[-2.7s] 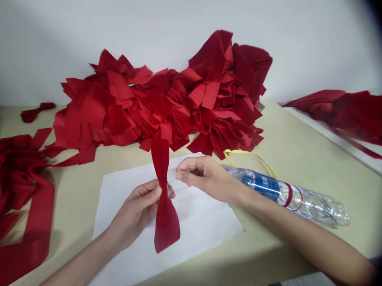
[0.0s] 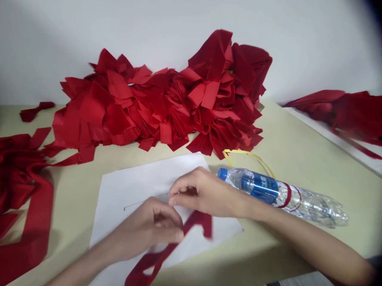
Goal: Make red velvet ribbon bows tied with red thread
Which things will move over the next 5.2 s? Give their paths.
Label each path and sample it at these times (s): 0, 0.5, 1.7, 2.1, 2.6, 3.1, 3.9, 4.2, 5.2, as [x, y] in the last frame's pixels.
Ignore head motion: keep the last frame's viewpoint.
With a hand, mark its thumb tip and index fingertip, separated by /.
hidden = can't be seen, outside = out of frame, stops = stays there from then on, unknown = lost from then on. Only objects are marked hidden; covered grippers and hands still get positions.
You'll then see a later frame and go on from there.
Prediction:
red velvet ribbon bow: [176, 241] [173, 243] [166, 217] [175, 212] [168, 203] [163, 193] [166, 191] [168, 194] [157, 190]
left hand: [184, 231]/[179, 236] [175, 250]/[173, 250] [168, 218]/[167, 223] [173, 213]/[176, 218] [166, 203]/[166, 209] [164, 184]/[163, 191] [169, 188]/[167, 193] [172, 194]/[169, 196] [161, 181]/[163, 185]
right hand: [172, 202]/[175, 207] [174, 206]/[174, 209] [180, 193]/[177, 198] [182, 198]/[185, 208] [191, 205]/[186, 211] [183, 185]/[176, 191] [183, 191]/[205, 192] [191, 189]/[199, 194] [186, 167]/[192, 167]

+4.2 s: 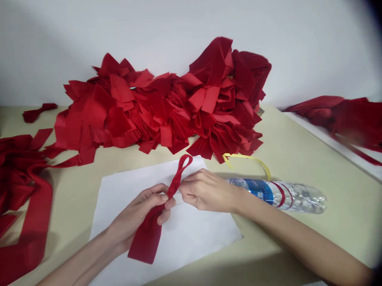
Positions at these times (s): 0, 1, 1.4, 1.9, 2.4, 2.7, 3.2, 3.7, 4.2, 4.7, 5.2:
red velvet ribbon bow: [168, 198] [154, 193] [155, 191] [157, 193] [158, 195] [160, 201] [160, 211] [175, 260] [157, 198] [168, 199] [167, 185]
clear plastic water bottle with blue label: [276, 195] [276, 195] [278, 176] [268, 176] stops
left hand: [172, 198]/[168, 200] [161, 184]/[162, 189] [157, 182]/[167, 179] [160, 184]/[167, 184] [162, 186]/[165, 189] [161, 194]/[162, 198] [163, 207]/[166, 206] [180, 264]/[180, 240] [160, 192]/[161, 195] [171, 201]/[173, 201] [160, 193]/[155, 195]
right hand: [190, 193]/[198, 198] [186, 171]/[192, 170] [207, 147]/[215, 108] [166, 195]/[168, 195] [168, 193]/[168, 197] [169, 194]/[173, 196] [163, 206]/[162, 203] [175, 251]/[176, 253] [178, 186]/[177, 189] [172, 177]/[171, 176] [188, 163]/[191, 159]

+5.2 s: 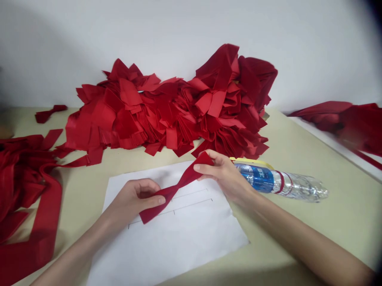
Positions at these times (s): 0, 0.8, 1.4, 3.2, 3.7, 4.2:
red velvet ribbon bow: [176, 188] [173, 180] [173, 189] [326, 167] stops
red velvet ribbon strip with curled end: [48, 214] [48, 214] [48, 214] [26, 234] [17, 239] outside
left hand: [167, 195]/[161, 198] [140, 183]/[141, 183] [136, 187]/[128, 206] [58, 188]/[67, 176] unknown
right hand: [195, 166]/[198, 162] [201, 173]/[201, 171] [207, 166]/[203, 165] [179, 201]/[175, 202] [183, 202]/[178, 201] [178, 208]/[159, 201]

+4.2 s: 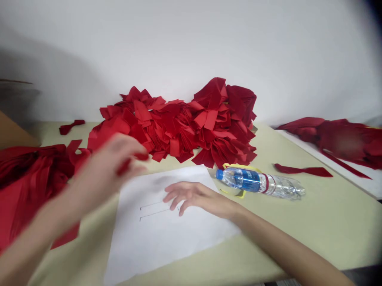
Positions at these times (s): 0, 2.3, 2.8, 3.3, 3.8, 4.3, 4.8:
red velvet ribbon strip: [101, 151] [176, 169] [181, 182] [184, 192] [190, 191] [187, 186] [186, 184]
clear plastic water bottle with blue label: [262, 182] [290, 186] [279, 181] stops
right hand: [184, 190]/[168, 191] [236, 154]/[238, 156] [178, 211]/[173, 195] [190, 209]/[178, 182] [208, 186]/[211, 192] [214, 180]/[211, 179] [214, 175]/[215, 179]

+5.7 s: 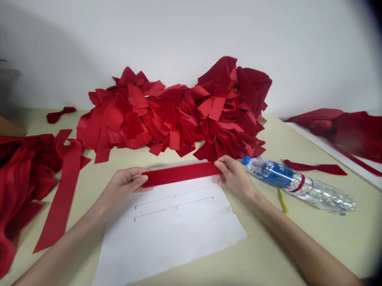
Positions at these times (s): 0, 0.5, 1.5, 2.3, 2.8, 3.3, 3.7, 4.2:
red velvet ribbon strip: [181, 173] [179, 178] [180, 182] [189, 181] [190, 180] [187, 182] [188, 182] [190, 180]
left hand: [151, 174]/[156, 172] [153, 179]/[155, 182] [130, 173]/[127, 176] [160, 172]/[162, 168] [172, 177]/[175, 174] [161, 185]/[164, 182] [163, 186]/[166, 182] [163, 188]/[166, 183]
right hand: [215, 159]/[218, 167] [223, 154]/[220, 158] [230, 163]/[228, 159] [218, 164]/[216, 163] [183, 179]/[186, 179] [186, 176]/[183, 174] [187, 175]/[184, 176] unknown

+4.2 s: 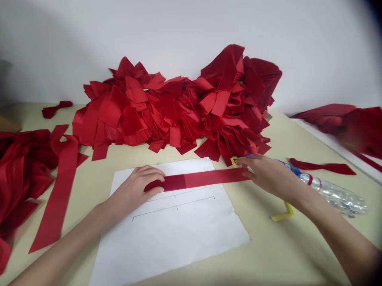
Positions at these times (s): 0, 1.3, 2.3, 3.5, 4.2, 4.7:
red velvet ribbon strip: [191, 180] [176, 183] [177, 182] [172, 185] [164, 189] [162, 191]
left hand: [163, 187]/[166, 182] [164, 187]/[168, 181] [164, 187]/[167, 182] [152, 197]/[156, 166] [142, 214]/[157, 172] [137, 217]/[157, 172]

